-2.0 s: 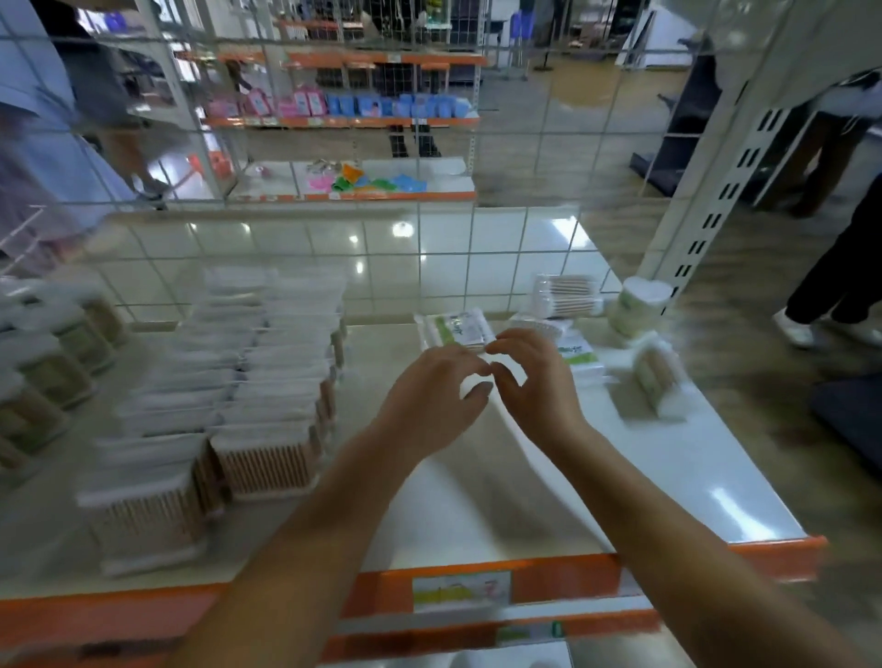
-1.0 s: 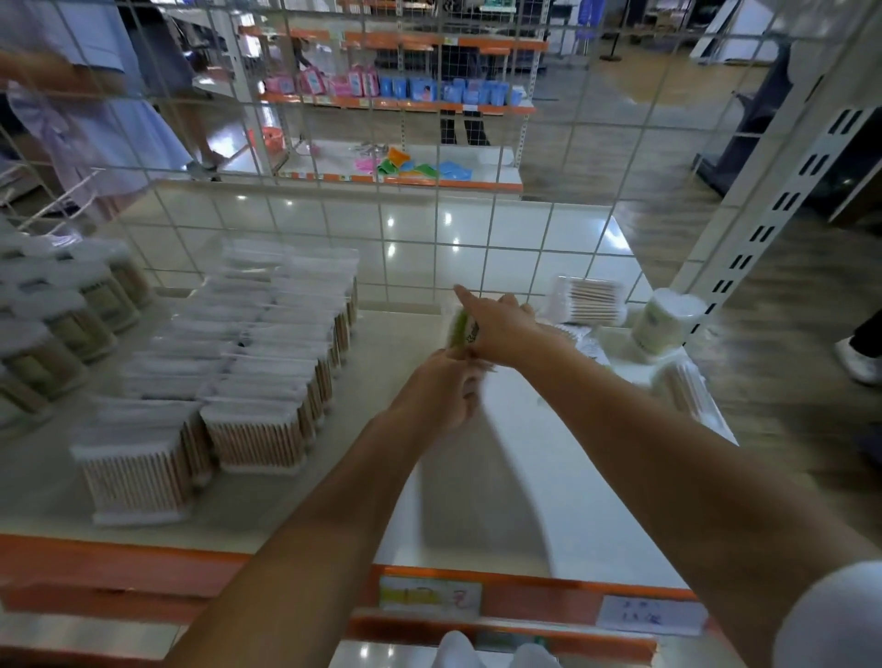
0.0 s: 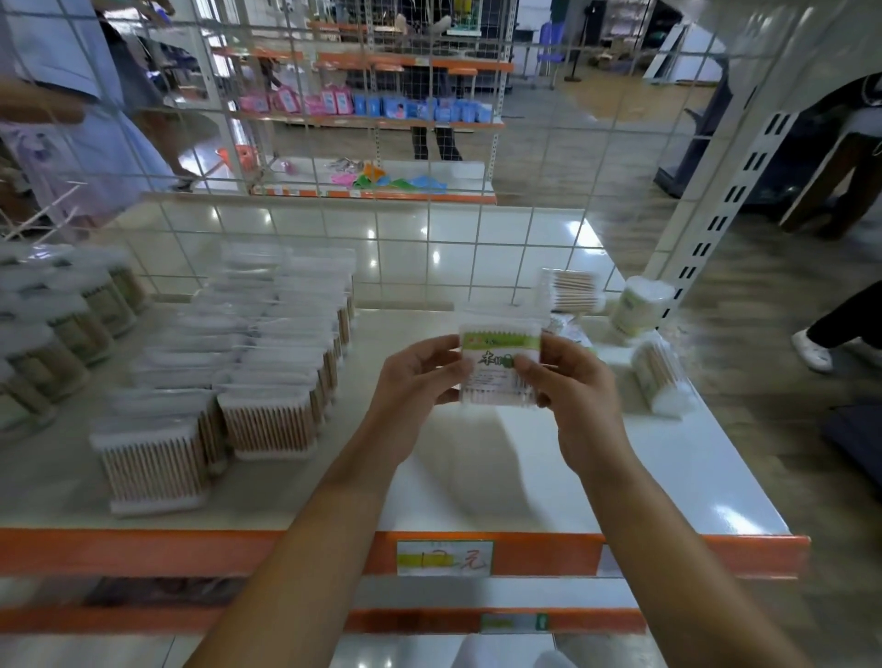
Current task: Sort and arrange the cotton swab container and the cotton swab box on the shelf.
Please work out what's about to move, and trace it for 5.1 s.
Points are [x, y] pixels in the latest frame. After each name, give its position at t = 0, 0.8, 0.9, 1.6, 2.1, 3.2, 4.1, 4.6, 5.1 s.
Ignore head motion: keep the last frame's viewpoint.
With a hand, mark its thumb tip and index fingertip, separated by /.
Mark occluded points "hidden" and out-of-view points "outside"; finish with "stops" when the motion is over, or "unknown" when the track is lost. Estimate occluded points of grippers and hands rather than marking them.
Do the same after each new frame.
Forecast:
flat cotton swab packet with green label: [499, 364] [480, 371] [486, 366] [430, 340] [269, 396] [257, 444] stops
left hand: [473, 364]/[472, 339] [492, 393]/[472, 355] [490, 398]/[475, 359] [355, 362]/[368, 321] [183, 379]/[204, 367] [193, 396]/[213, 392] [439, 406]/[448, 401] [550, 404]/[556, 405] [520, 389]/[530, 388]
right hand: [516, 362]/[514, 336] [505, 372]/[499, 358] [504, 354]/[488, 362] [451, 334]/[453, 298] [292, 388]/[284, 350] [269, 434]/[279, 393] [474, 419]/[479, 383] [662, 353]/[662, 332] [640, 385]/[659, 344]

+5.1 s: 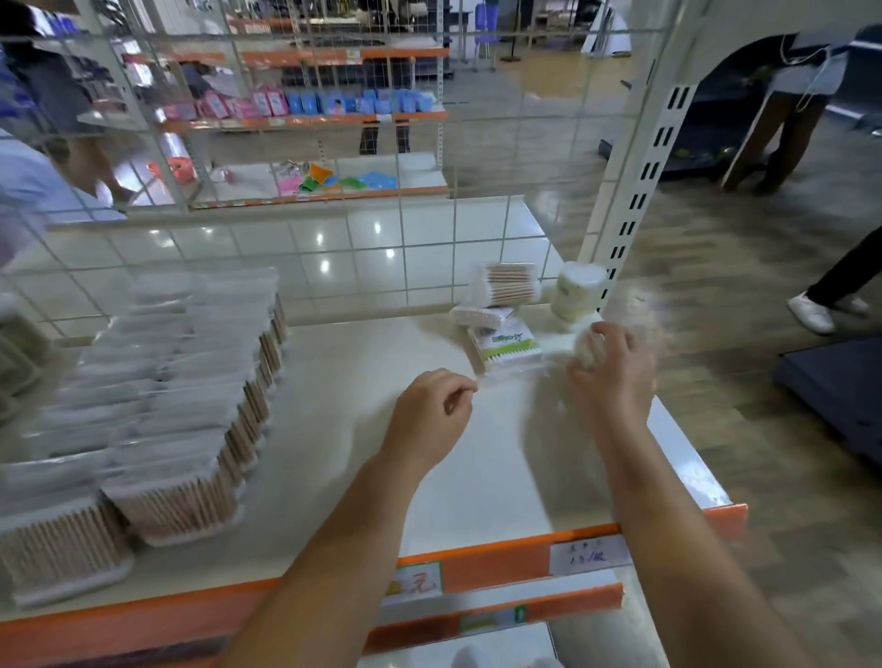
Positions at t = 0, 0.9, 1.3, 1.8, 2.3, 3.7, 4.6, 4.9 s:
heart-shaped clear cotton swab container: [595, 350] [505, 368] [453, 381] [262, 305] outside outside outside outside
left hand: [462, 392]/[473, 390] [504, 399]/[483, 352] [461, 431]/[423, 346] [199, 363]/[174, 281] outside outside outside outside
right hand: [582, 371]/[596, 328] [509, 380]/[522, 346] [430, 393]/[467, 323] [221, 331]/[248, 245] outside outside outside outside

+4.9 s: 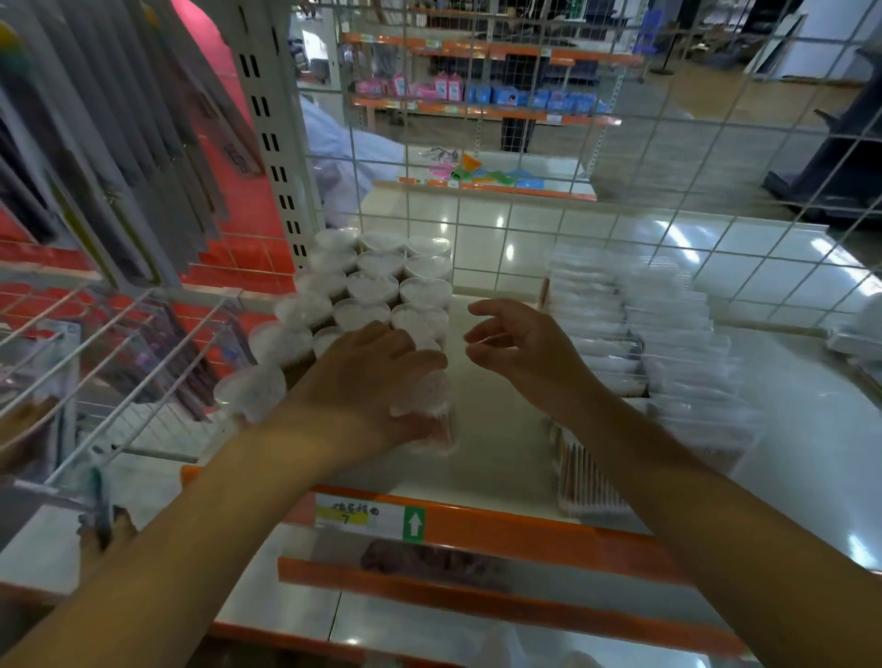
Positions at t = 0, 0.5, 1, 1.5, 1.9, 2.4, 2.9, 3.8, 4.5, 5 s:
heart-shaped clear cotton swab container: [425, 408] [414, 419] [404, 426] [404, 430] [400, 426] stops
clear cotton swab container with yellow label: outside outside outside outside outside outside outside [878, 321] [843, 325] [872, 352]
left hand: [439, 425]/[437, 367] [413, 436]/[417, 378] [372, 455]/[400, 386] [342, 470]/[397, 375] [444, 398]/[477, 303] [619, 397]/[627, 329] outside outside/[873, 403] outside/[877, 411] [867, 399]/[864, 385]
right hand: [463, 345]/[462, 305] [458, 358]/[459, 318] [459, 365]/[462, 322] [458, 372]/[456, 327] [484, 368]/[465, 322] [639, 380]/[620, 335] [866, 406]/[843, 365] outside outside outside

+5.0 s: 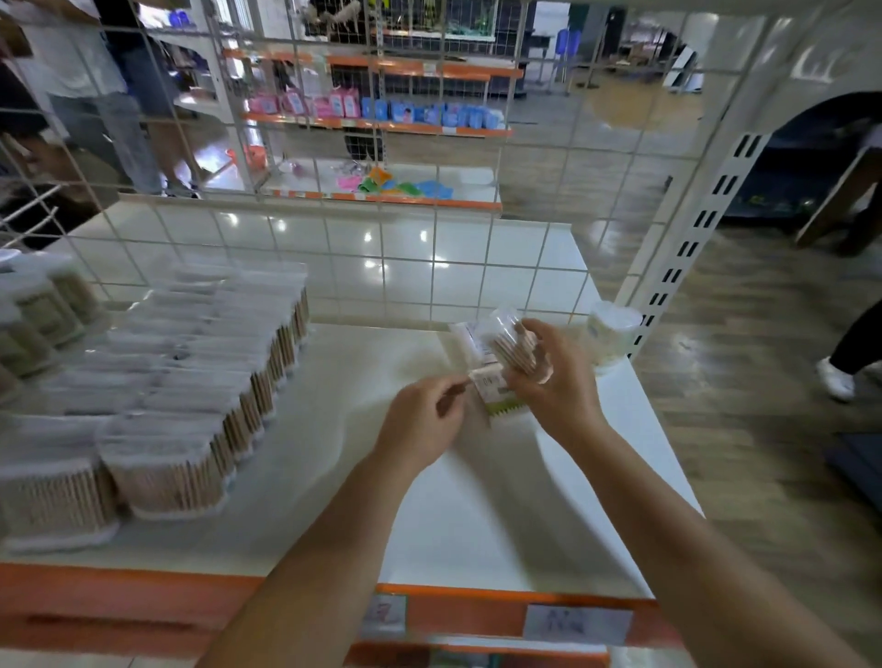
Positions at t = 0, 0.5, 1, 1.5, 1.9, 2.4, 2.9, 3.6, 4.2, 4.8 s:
clear cotton swab container with yellow label: [513, 344] [494, 360] [487, 372] [479, 353] [304, 278] [35, 257] [90, 296] [80, 281] [47, 287] [51, 289]
left hand: [458, 393]/[467, 379] [461, 379]/[459, 348] [492, 408]/[468, 333] [441, 391]/[429, 309] [238, 312]/[226, 223] outside outside/[12, 232] [37, 272]/[62, 272] [33, 268]/[40, 217] [199, 291]/[212, 244]
right hand: [507, 374]/[513, 328] [500, 378]/[487, 355] [487, 391]/[533, 338] [453, 373]/[490, 315] [276, 306]/[308, 236] [9, 287]/[39, 217] [70, 293]/[108, 252] [74, 284]/[110, 254] [66, 279]/[96, 234] [236, 288]/[264, 260]

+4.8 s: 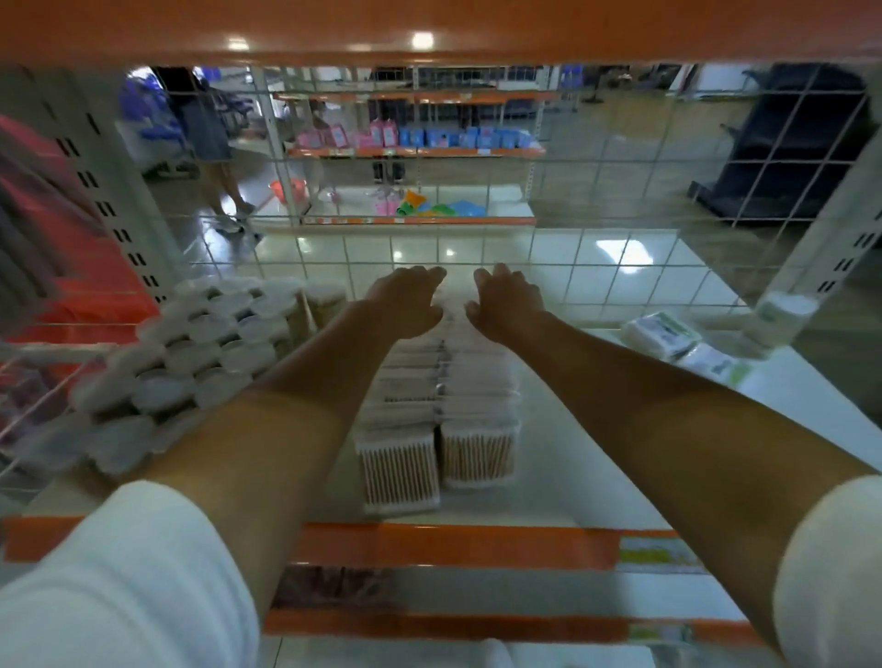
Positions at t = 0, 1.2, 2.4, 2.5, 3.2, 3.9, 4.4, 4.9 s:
clear cotton swab container with yellow-green label: [775, 321] [775, 321] [776, 338] [773, 342] [781, 306] [771, 306] [736, 348] [731, 308]
left hand: [441, 299]/[441, 259] [700, 335]/[691, 310] [696, 348]/[689, 323] [710, 347]/[699, 317] [792, 333]/[742, 300] [763, 292]/[733, 270] [767, 296]/[723, 276] [698, 261]/[737, 264]
right hand: [468, 295]/[480, 271] [779, 301]/[775, 268] [786, 336]/[759, 295] [783, 344]/[763, 297] [797, 318]/[790, 255] [788, 315]/[796, 294] [746, 353]/[760, 325] [763, 324]/[741, 288]

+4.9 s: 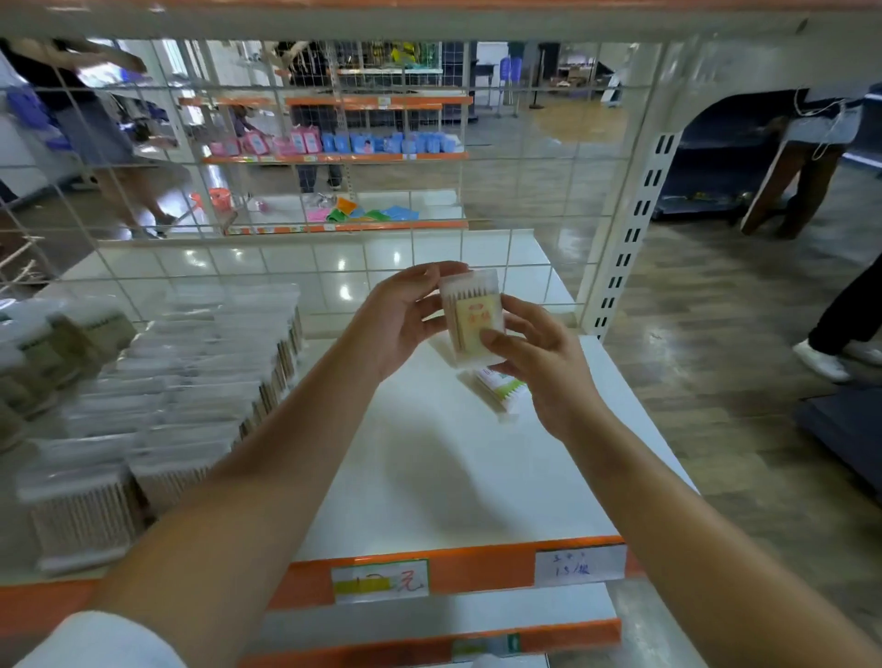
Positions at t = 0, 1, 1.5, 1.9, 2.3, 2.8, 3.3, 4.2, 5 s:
clear cotton swab container with yellow-green label: [473, 318] [200, 317] outside [26, 346] [21, 367] [30, 367] [12, 368] outside hidden
left hand: [437, 270]/[467, 273] [211, 309]/[230, 242] [26, 314]/[64, 266] [64, 343]/[88, 304] [67, 346]/[82, 323] [63, 346]/[86, 321] [53, 346]/[74, 325] [197, 322]/[220, 286] [425, 348]/[435, 323]
right hand: [486, 334]/[490, 297] [266, 323]/[234, 326] [89, 341]/[99, 325] [55, 358]/[66, 340] [71, 375]/[76, 349] [84, 395]/[96, 368] [89, 396]/[104, 379] [220, 335]/[235, 313] [472, 354]/[463, 333]

